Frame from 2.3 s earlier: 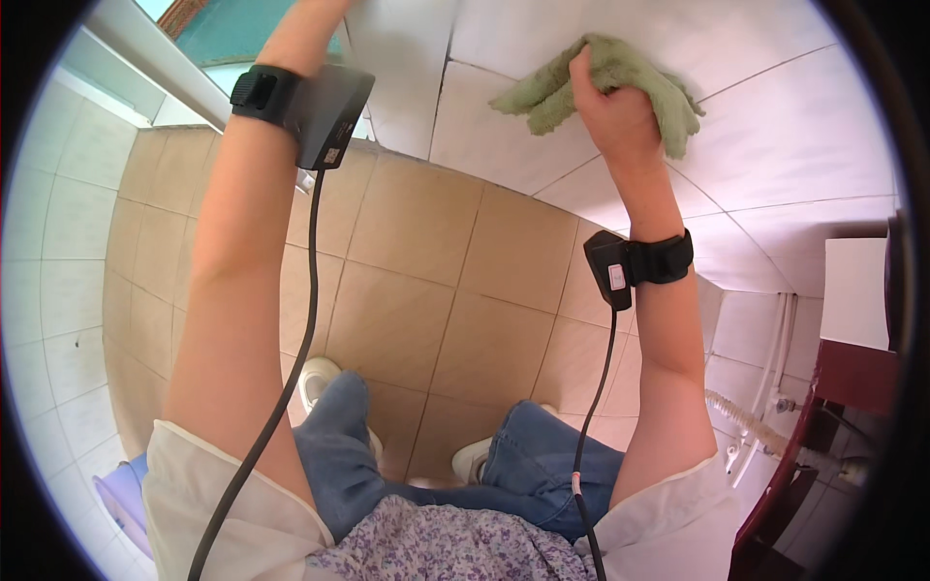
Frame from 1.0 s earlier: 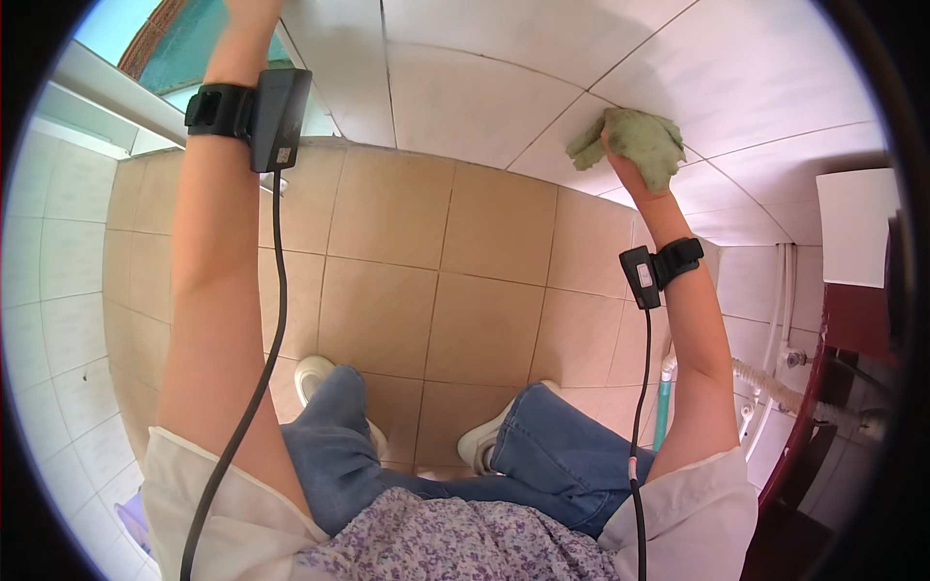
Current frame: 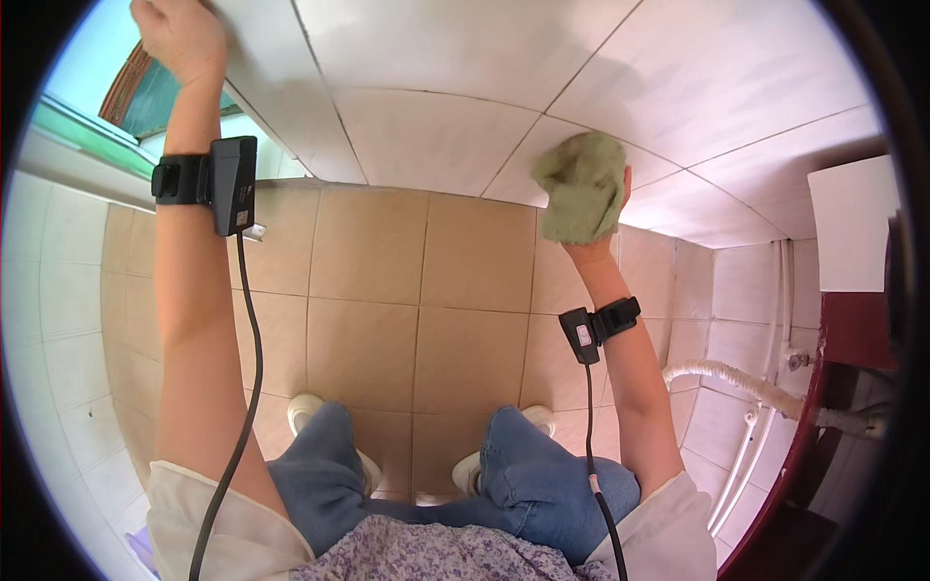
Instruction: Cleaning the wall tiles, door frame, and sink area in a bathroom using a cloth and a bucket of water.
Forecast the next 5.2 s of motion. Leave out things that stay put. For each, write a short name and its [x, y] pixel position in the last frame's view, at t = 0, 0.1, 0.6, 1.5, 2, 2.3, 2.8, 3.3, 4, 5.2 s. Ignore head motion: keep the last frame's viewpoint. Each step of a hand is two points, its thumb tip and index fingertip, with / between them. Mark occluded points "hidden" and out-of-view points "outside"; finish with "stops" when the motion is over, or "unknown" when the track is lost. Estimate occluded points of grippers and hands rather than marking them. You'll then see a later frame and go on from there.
green cleaning cloth: [583, 186] [594, 165] [584, 177] [583, 181] [588, 170] [579, 185] [505, 136] [549, 151] [479, 113] [403, 83]
left hand: outside outside/[166, 1] outside outside outside/[164, 2] outside/[168, 7] outside/[168, 6] outside outside outside
right hand: [583, 176]/[591, 147] [551, 165]/[574, 123] [550, 166]/[591, 129] [612, 167]/[599, 140] [631, 180]/[605, 144] [640, 178]/[600, 136] [563, 90]/[503, 79] [519, 150]/[555, 116] [476, 105]/[480, 68] [405, 95]/[397, 48]

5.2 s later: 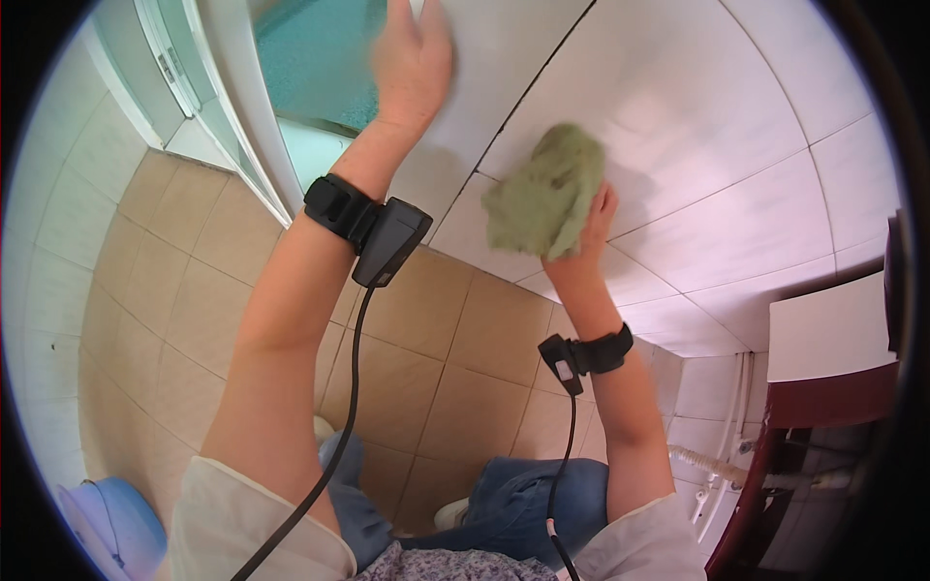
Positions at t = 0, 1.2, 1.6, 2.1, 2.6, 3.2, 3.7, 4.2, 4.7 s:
green cleaning cloth: [549, 193] [519, 185] [606, 167] [616, 180] [621, 158] [567, 176] [593, 172] [581, 137] [391, 33]
left hand: [435, 0]/outside outside [426, 1]/outside [428, 1]/outside [418, 6]/outside [440, 0]/outside [558, 48]/[555, 90] [529, 13]/[550, 35] [490, 49]/[497, 9]
right hand: [544, 201]/[557, 168] [516, 199]/[524, 165] [584, 163]/[630, 134] [595, 178]/[621, 151] [604, 157]/[631, 129] [569, 154]/[563, 123] [625, 168]/[600, 134] [620, 161]/[599, 146] [704, 143]/[677, 132]

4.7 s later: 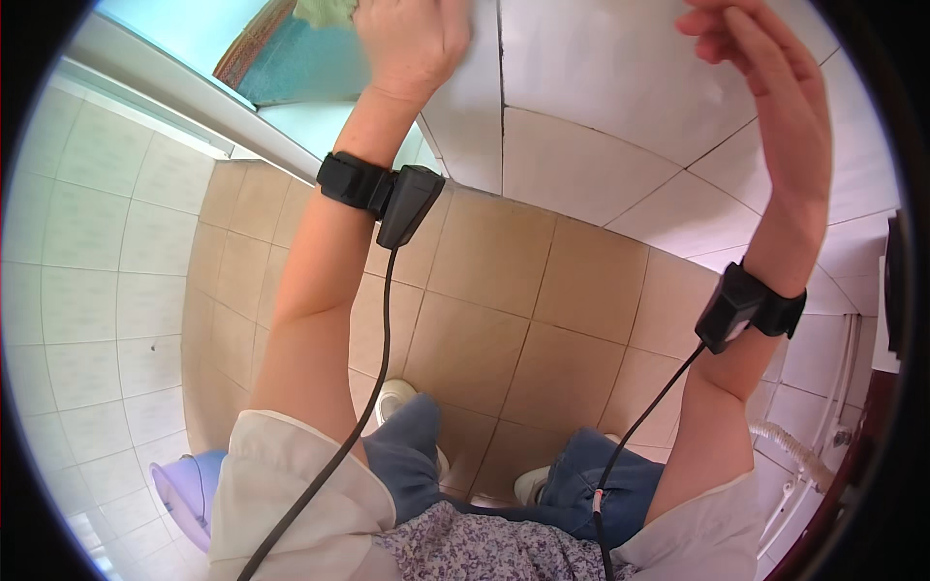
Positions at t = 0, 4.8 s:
green cleaning cloth: [325, 12] [602, 162]
left hand: outside [607, 87]/[619, 87]

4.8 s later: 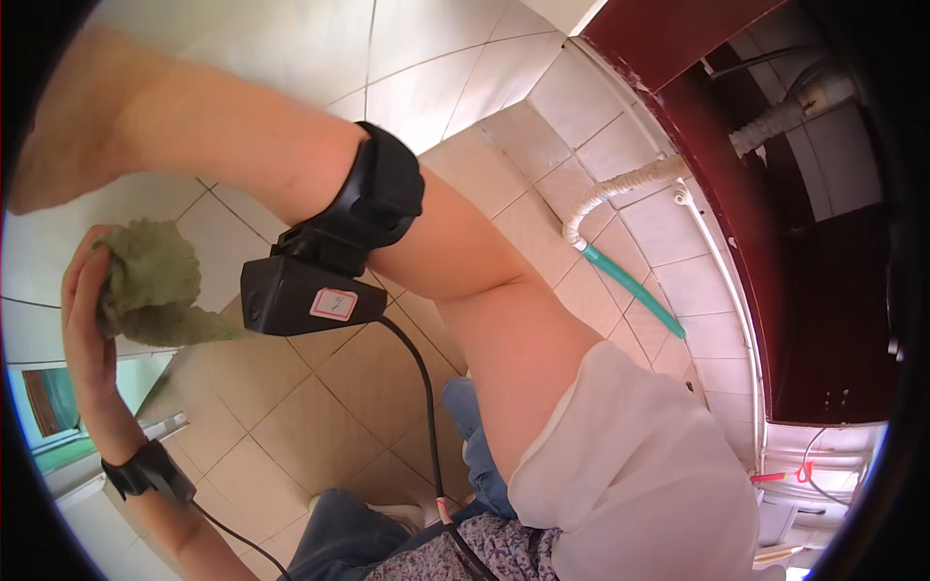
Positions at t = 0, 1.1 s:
green cleaning cloth: [153, 279] [101, 324]

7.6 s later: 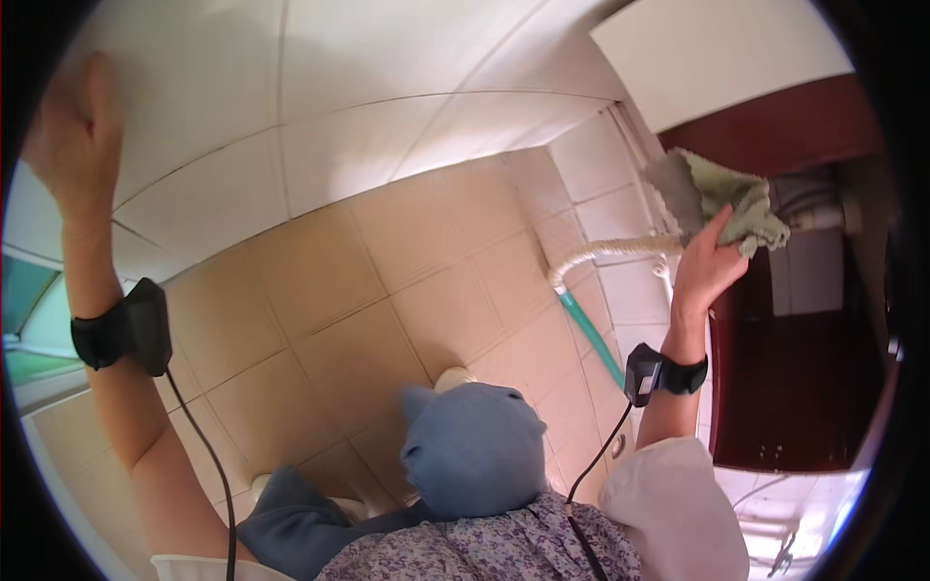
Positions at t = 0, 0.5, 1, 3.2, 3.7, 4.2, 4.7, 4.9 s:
green cleaning cloth: [722, 200] [550, 162] [559, 103] [288, 227] [279, 203] [279, 208] [260, 390] outside
right hand: [723, 201]/[737, 195] [561, 161]/[557, 152] [547, 99]/[552, 94] [311, 216]/[309, 201] [279, 169]/[264, 178] [269, 176]/[252, 185] [151, 470]/[184, 430] unknown

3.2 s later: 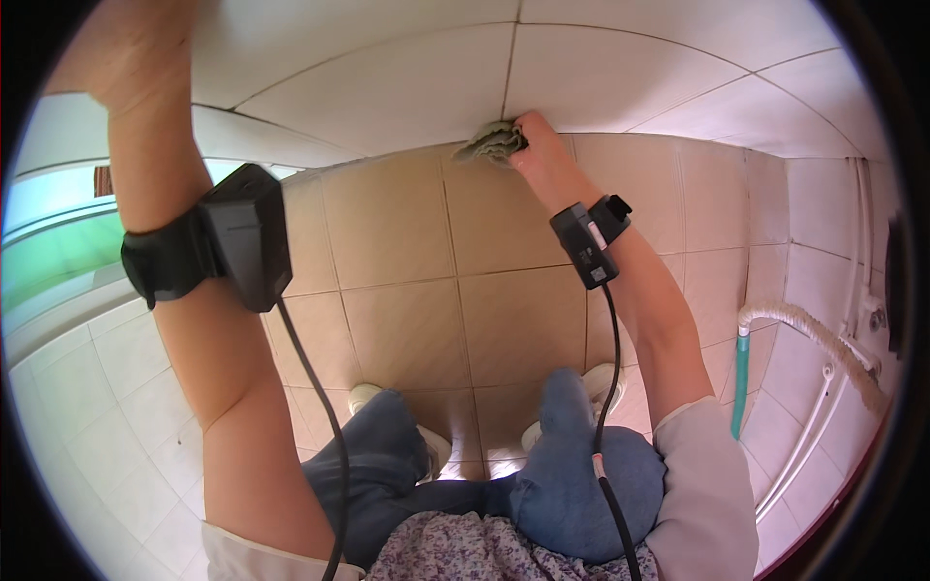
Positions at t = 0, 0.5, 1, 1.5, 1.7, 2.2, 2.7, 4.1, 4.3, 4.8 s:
green cleaning cloth: [494, 141] [493, 117] [497, 129] [395, 434] outside outside outside outside [271, 578] [279, 551]
right hand: [526, 139]/[527, 121] [505, 77]/[481, 83] [496, 85]/[464, 89] outside/[256, 534] unknown

